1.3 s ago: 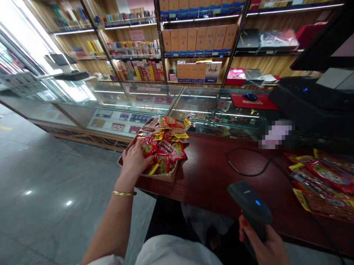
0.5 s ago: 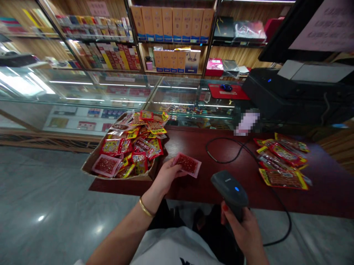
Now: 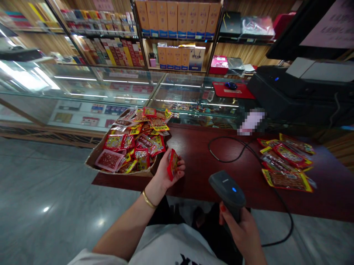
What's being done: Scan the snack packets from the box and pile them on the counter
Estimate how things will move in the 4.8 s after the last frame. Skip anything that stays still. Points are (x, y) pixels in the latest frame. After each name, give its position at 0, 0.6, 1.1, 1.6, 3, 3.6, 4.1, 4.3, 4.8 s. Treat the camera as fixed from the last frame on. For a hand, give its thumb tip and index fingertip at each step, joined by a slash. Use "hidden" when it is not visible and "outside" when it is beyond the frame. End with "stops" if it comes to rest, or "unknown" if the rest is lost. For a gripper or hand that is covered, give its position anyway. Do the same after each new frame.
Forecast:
black barcode scanner: (228, 191) (211, 191) (210, 192) (236, 200) hidden (232, 193) (220, 192) (216, 192) (213, 194)
small red snack packet: (173, 164) (178, 162) (178, 162) (211, 160) hidden hidden hidden hidden hidden
small red snack packet: (110, 160) (110, 160) (110, 160) (110, 160) (113, 155) (190, 163) (186, 160) (185, 160) (183, 157)
left hand: (175, 152)/(179, 158) (181, 156)/(180, 148) (180, 155)/(181, 148) (214, 151)/(213, 152) (121, 152)/(116, 140) (185, 165)/(191, 161) (184, 167)/(187, 156) (183, 165)/(188, 158) (181, 163)/(184, 156)
right hand: (222, 205)/(221, 213) (208, 207)/(210, 216) (209, 208)/(210, 217) (231, 215)/(229, 222) unknown

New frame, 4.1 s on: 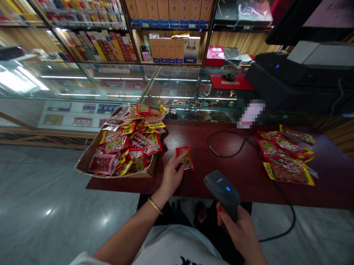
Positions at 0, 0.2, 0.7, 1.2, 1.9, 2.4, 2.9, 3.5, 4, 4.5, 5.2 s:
black barcode scanner: (222, 190) (218, 190) (215, 192) (226, 193) (236, 194) (221, 186) (229, 187) (234, 189) (216, 195) (220, 195) (247, 202)
small red snack packet: (185, 158) (184, 158) (181, 155) (201, 154) (271, 141) hidden hidden hidden hidden hidden hidden
small red snack packet: (102, 163) (102, 163) (102, 163) (102, 163) (102, 163) (103, 163) (97, 155) (192, 161) (182, 161) (183, 161) (273, 142)
left hand: (183, 165)/(186, 153) (182, 163)/(187, 156) (179, 162)/(183, 154) (197, 159)/(198, 150) (207, 160)/(207, 158) (110, 164)/(98, 158) (92, 158)/(100, 155) (190, 163)/(184, 156) (181, 156)/(177, 152) (182, 157)/(179, 153) (255, 145)/(251, 137)
right hand: (218, 205)/(219, 214) (215, 205)/(216, 214) (212, 208)/(215, 219) (224, 208)/(222, 217) (226, 209)/(225, 218) (216, 203)/(216, 209) (222, 205)/(221, 212) (226, 205)/(226, 211) (216, 212)/(217, 216) (218, 212)/(219, 218) (242, 216)/(239, 223)

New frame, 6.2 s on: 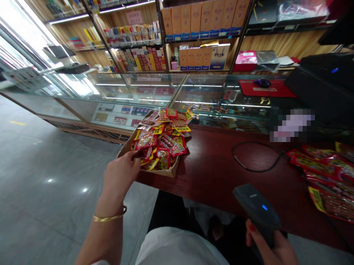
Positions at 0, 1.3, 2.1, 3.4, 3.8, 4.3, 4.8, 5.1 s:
black barcode scanner: (258, 208) (241, 208) (244, 208) (242, 200) (252, 204) (258, 210) (238, 204) (238, 206)
narrow clear snack packet: (142, 153) (217, 162) (215, 160) (337, 170) stops
small red snack packet: hidden (145, 144) (145, 144) (145, 144) (157, 150) (210, 165) (205, 164) (204, 164)
left hand: (137, 159)/(135, 155) (206, 167)/(211, 160) (211, 166)/(214, 158) (145, 152)/(141, 139) (155, 152)/(160, 144) (204, 174)/(216, 165) (204, 168)/(212, 164) (203, 167)/(211, 165)
right hand: (249, 226)/(248, 235) (238, 224)/(240, 236) (242, 225)/(241, 233) (234, 217)/(235, 228) (244, 221)/(242, 232) (249, 226)/(247, 235) (236, 222)/(237, 233) (236, 223)/(237, 235)

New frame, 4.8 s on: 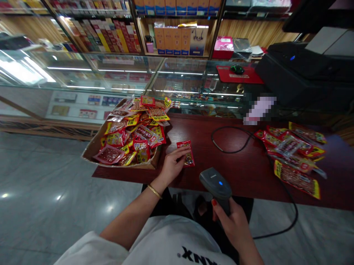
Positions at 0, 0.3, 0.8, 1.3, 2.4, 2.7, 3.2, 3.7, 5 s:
black barcode scanner: (216, 185) (216, 187) (228, 189) (255, 198) (225, 183) (235, 186) (234, 190) (225, 190) (220, 187)
small red snack packet: (186, 153) (185, 153) (208, 154) (291, 132) hidden hidden hidden hidden hidden
small red snack packet: (142, 151) (142, 151) (142, 151) (142, 151) (141, 151) (155, 144) (201, 161) (203, 161) (183, 142)
left hand: (185, 157)/(193, 152) (184, 156)/(192, 153) (204, 155)/(212, 148) (280, 136)/(291, 127) (138, 152)/(139, 146) (152, 144)/(150, 139) (199, 160)/(197, 145) (200, 161)/(198, 144) (183, 146)/(181, 140)
right hand: (214, 201)/(215, 210) (214, 202)/(216, 212) (223, 204)/(222, 207) (251, 211)/(242, 216) (219, 200)/(220, 209) (227, 199)/(225, 208) (227, 205)/(225, 214) (220, 206)/(220, 214) (217, 203)/(217, 213)

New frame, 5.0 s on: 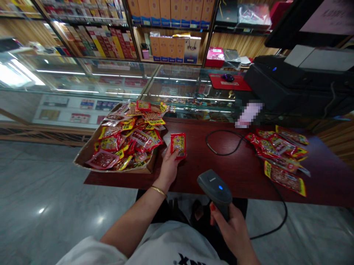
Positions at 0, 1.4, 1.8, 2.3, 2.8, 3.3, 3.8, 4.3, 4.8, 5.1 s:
black barcode scanner: (215, 188) (215, 187) (215, 185) (214, 184) (212, 185) (233, 187) (240, 189) (216, 181) (220, 184) (221, 182)
small red snack packet: (178, 146) (180, 147) (182, 147) (183, 146) (182, 147) (231, 148) (270, 138) hidden hidden hidden
narrow clear snack packet: (141, 138) (141, 138) (141, 138) (141, 138) (141, 138) (141, 138) (141, 138) (141, 138) (142, 137) (187, 156)
left hand: (178, 150)/(176, 144) (181, 150)/(178, 144) (182, 150)/(179, 142) (183, 150)/(179, 143) (183, 150)/(180, 142) (228, 151)/(228, 144) (244, 149)/(243, 142) (123, 153)/(124, 141) (145, 144)/(144, 140) (189, 156)/(185, 149)
right hand: (212, 205)/(213, 214) (212, 202)/(213, 214) (211, 200)/(212, 211) (210, 199)/(211, 207) (209, 201)/(211, 208) (230, 201)/(227, 206) (238, 203)/(234, 214) (211, 195)/(212, 206) (213, 200)/(213, 207) (216, 197)/(216, 206)

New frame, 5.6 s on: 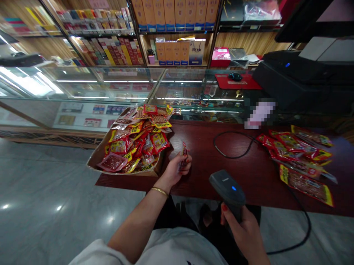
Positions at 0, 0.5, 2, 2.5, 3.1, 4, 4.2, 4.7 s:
black barcode scanner: (228, 189) (219, 192) (276, 205) (265, 195) (233, 184) (238, 180) (234, 180) (226, 174)
narrow clear snack packet: (183, 157) (186, 152) (278, 142) hidden hidden hidden hidden hidden
small red snack packet: (112, 163) (112, 163) (112, 163) (112, 163) (111, 161) (199, 149) (197, 148) (192, 142)
left hand: (187, 157)/(190, 152) (186, 151)/(189, 151) (276, 142)/(280, 140) (222, 156)/(225, 154) (125, 165)/(114, 158) (198, 153)/(198, 151) (196, 156)/(195, 144) (197, 155)/(191, 142)
right hand: (223, 205)/(224, 215) (217, 210)/(217, 214) (272, 220)/(265, 231) (260, 214)/(254, 224) (229, 203)/(229, 215) (233, 195)/(231, 202) (230, 195)/(231, 204) (222, 190)/(225, 198)

